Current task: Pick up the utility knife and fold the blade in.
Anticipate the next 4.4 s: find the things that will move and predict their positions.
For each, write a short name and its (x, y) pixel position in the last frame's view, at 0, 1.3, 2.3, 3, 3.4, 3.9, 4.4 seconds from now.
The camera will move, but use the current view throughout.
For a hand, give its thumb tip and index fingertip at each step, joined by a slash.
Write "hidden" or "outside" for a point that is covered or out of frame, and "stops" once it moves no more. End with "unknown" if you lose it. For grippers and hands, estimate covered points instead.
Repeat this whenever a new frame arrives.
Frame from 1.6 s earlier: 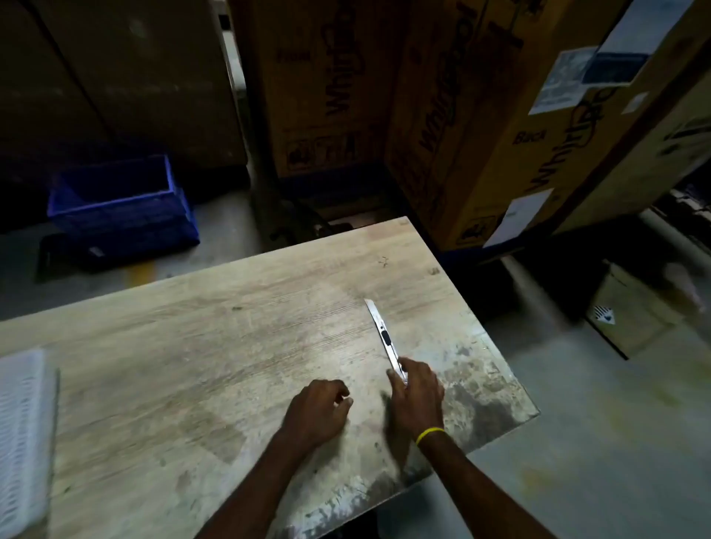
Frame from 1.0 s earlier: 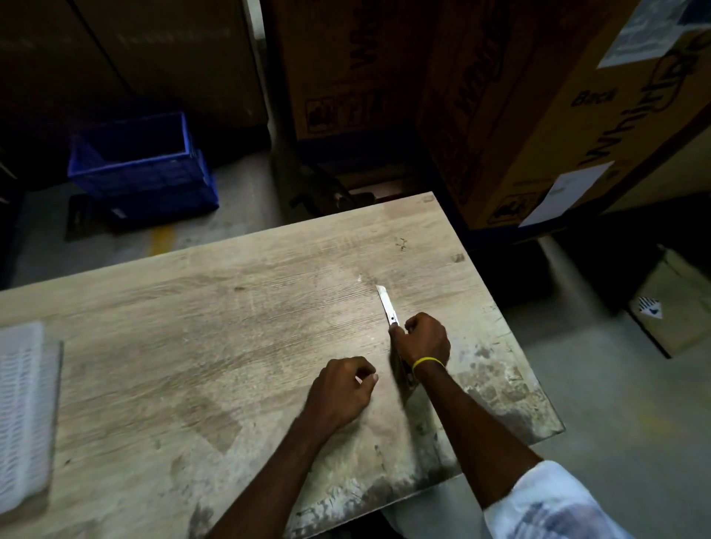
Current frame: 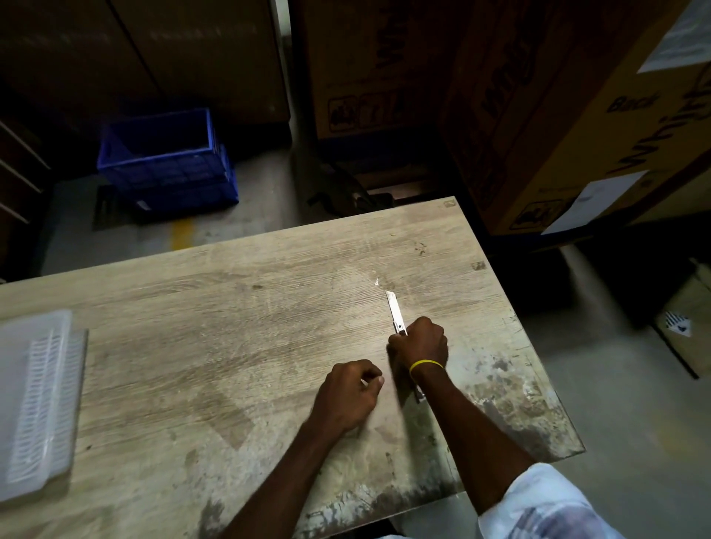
silver utility knife: (402, 336) (289, 325) (240, 359) (226, 387) (212, 407) (188, 427) (157, 440)
transparent plastic box with white wavy insert: (36, 406) (36, 406) (36, 406) (36, 406) (36, 406) (36, 406) (49, 397)
transparent plastic lid: (27, 400) (27, 400) (27, 400) (27, 400) (27, 400) (27, 400) (48, 393)
left hand: (382, 377)/(382, 379) (296, 331)/(310, 313) (268, 341)/(279, 327) (239, 344)/(248, 346) (220, 383)/(226, 388) (104, 407)/(96, 407) (37, 433)/(6, 434)
right hand: (394, 339)/(406, 339) (298, 308)/(306, 289) (259, 370)/(274, 355) (287, 372)/(300, 373) (272, 369)/(283, 363) (254, 387)/(262, 381) (236, 399)/(245, 395)

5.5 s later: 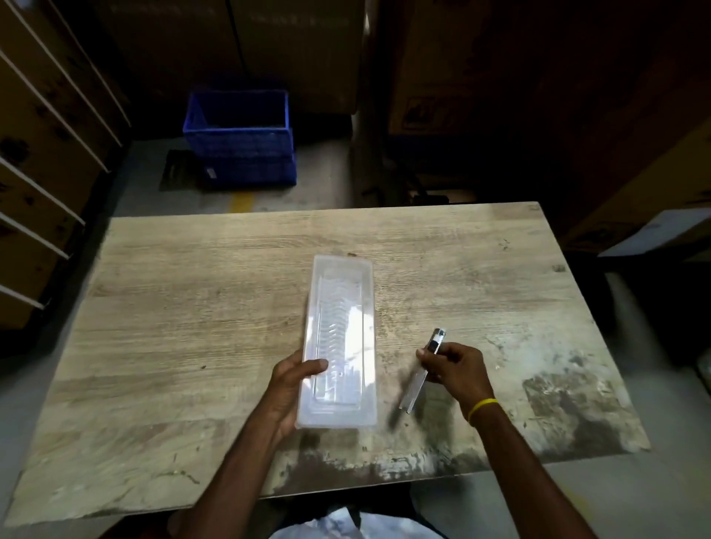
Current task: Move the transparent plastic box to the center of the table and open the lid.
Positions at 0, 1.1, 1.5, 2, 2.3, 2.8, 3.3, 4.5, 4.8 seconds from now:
silver utility knife: (422, 370) (425, 397) stops
transparent plastic box with white wavy insert: (339, 342) (346, 333) (345, 334) (332, 314) (342, 327) (343, 337) (356, 382) (346, 372) (353, 372)
transparent plastic lid: (340, 339) (349, 329) (349, 330) (332, 311) (342, 324) (343, 335) (355, 381) (345, 372) (352, 372)
left hand: (335, 371)/(331, 353) (348, 349)/(342, 336) (345, 341)/(342, 334) (327, 332)/(336, 327) (335, 335)/(338, 325) (336, 347)/(339, 330) (346, 397)/(349, 355) (335, 398)/(338, 354) (341, 394)/(345, 351)
right hand: (417, 355)/(423, 358) (326, 411)/(344, 360) (330, 427)/(341, 378) (349, 409)/(333, 355) (382, 420)/(351, 377) (386, 419)/(364, 391) (391, 302)/(397, 266) (379, 300)/(390, 279) (378, 300)/(391, 275)

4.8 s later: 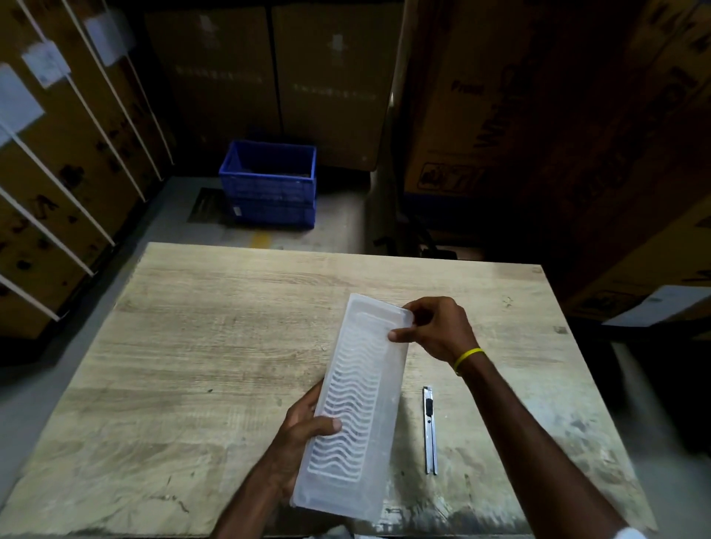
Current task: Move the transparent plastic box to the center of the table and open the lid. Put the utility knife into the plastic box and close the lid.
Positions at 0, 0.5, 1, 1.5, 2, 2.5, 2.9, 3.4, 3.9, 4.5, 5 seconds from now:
silver utility knife: (430, 430) (430, 430) (430, 430) (430, 430) (430, 430) (430, 430) (430, 430) (430, 430) (455, 418) (466, 436) (445, 403)
transparent plastic box with white wavy insert: (357, 406) (358, 366) (355, 370) (348, 370) (349, 371) (342, 367) (333, 355) (332, 351) (332, 359) (329, 363) (330, 352)
transparent plastic lid: (358, 402) (362, 361) (366, 367) (359, 371) (367, 366) (394, 363) (396, 374) (372, 377) stops
left hand: (344, 427)/(350, 385) (353, 380)/(343, 352) (361, 400)/(347, 351) (336, 361)/(358, 371) (334, 354)/(359, 366) (318, 353)/(350, 364) (303, 342)/(343, 352) (304, 342)/(343, 351) (305, 348)/(346, 358) (300, 353)/(343, 364) (299, 343)/(343, 352)
right hand: (386, 339)/(400, 317) (326, 370)/(386, 323) (330, 373)/(390, 326) (322, 368)/(388, 329) (334, 357)/(389, 325) (391, 350)/(376, 332) (407, 374)/(401, 356) (371, 392)/(395, 359) (426, 398)/(434, 411) (419, 398)/(435, 408) (429, 356)/(438, 361)

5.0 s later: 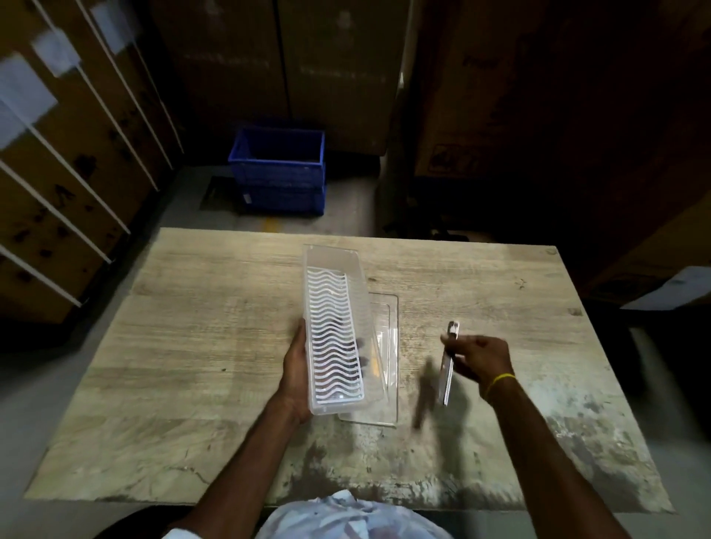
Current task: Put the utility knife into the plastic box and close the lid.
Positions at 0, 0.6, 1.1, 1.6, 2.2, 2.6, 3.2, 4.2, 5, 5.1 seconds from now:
silver utility knife: (449, 363) (302, 324) (283, 346) (289, 341) (257, 338) (276, 329) (293, 318) (302, 296) (303, 303) (303, 301)
transparent plastic box with white wavy insert: (339, 331) (348, 332) (341, 332) (342, 332) (314, 333) (305, 335) (326, 325) (350, 291) (347, 288) (343, 283)
transparent plastic lid: (378, 359) (378, 359) (378, 359) (378, 359) (378, 359) (378, 359) (417, 326) (349, 288) (347, 284) (345, 279)
left hand: (308, 323)/(351, 331) (315, 319)/(357, 323) (320, 326)/(353, 322) (332, 329)/(357, 319) (284, 331)/(323, 328) (278, 333)/(313, 330) (302, 320)/(336, 320) (315, 286)/(362, 291) (330, 284)/(368, 290) (330, 280)/(364, 283)
right hand: (438, 336)/(447, 341) (316, 299)/(340, 297) (315, 317)/(335, 307) (338, 312)/(346, 302) (394, 345)/(409, 358) (385, 405)/(404, 414) (448, 338)/(447, 328) (355, 347)/(339, 317) (342, 362)/(348, 317) (369, 329)/(391, 297)

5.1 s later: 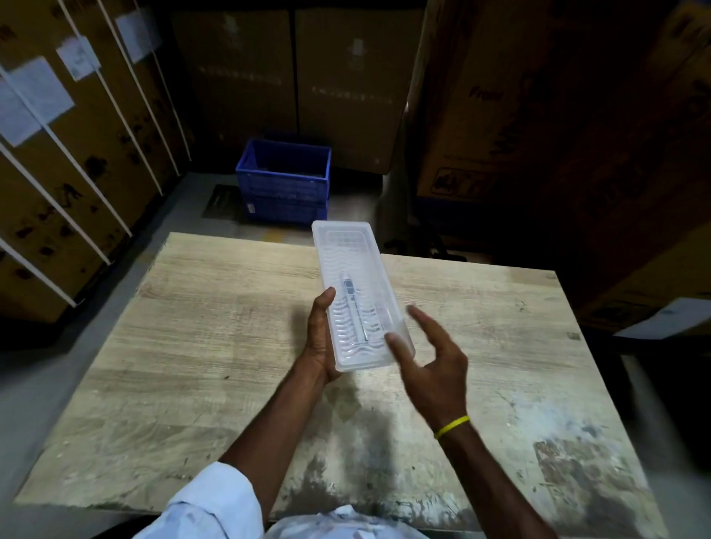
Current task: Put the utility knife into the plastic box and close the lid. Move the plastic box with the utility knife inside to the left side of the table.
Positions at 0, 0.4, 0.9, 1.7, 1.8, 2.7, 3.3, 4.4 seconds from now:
silver utility knife: (354, 309) (369, 308) (405, 289) (404, 355) (401, 352) (357, 359) (356, 388) (353, 389)
transparent plastic box with white wavy insert: (358, 296) (371, 297) (411, 280) (398, 349) (394, 349) (374, 356) (366, 384) (366, 384)
transparent plastic lid: (359, 292) (375, 293) (419, 275) (417, 344) (412, 343) (386, 352) (373, 383) (373, 377)
left hand: (346, 292)/(377, 296) (351, 291)/(383, 299) (379, 313)/(382, 317) (347, 371)/(351, 371) (345, 364)/(349, 365) (307, 313)/(310, 325) (317, 344)/(305, 359) (299, 343)/(293, 356)
right hand: (383, 342)/(404, 312) (398, 351)/(385, 349) (407, 336)/(398, 334) (473, 293)/(458, 305) (471, 294)/(460, 303) (443, 302)/(449, 322) (430, 366)/(431, 364) (433, 347)/(432, 371)

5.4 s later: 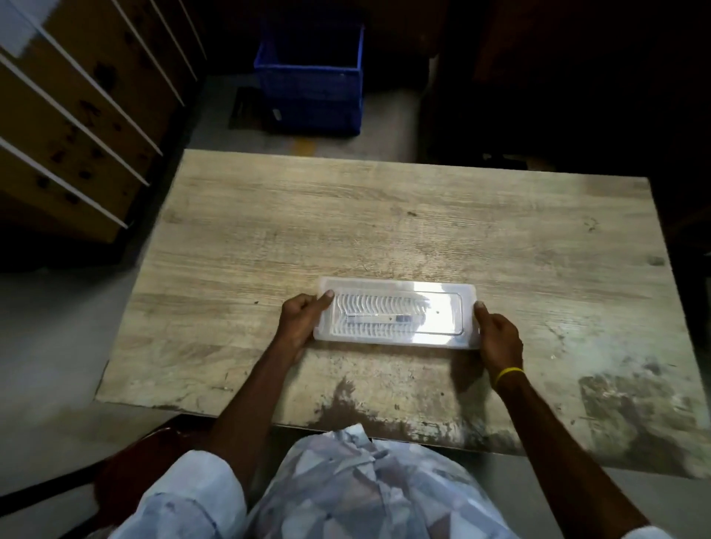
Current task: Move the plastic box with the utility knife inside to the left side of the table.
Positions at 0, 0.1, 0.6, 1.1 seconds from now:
silver utility knife: (380, 318) (379, 321) (326, 288) (240, 241)
transparent plastic box with white wavy insert: (398, 315) (397, 316) (326, 279) (230, 234)
transparent plastic lid: (398, 312) (397, 314) (325, 277) (228, 232)
left hand: (334, 294)/(318, 312) (334, 307)/(319, 320) (284, 327)/(283, 326) (226, 282)/(223, 286)
right hand: (480, 302)/(473, 331) (474, 316)/(470, 340) (408, 291)/(426, 270) (397, 339)/(396, 329)

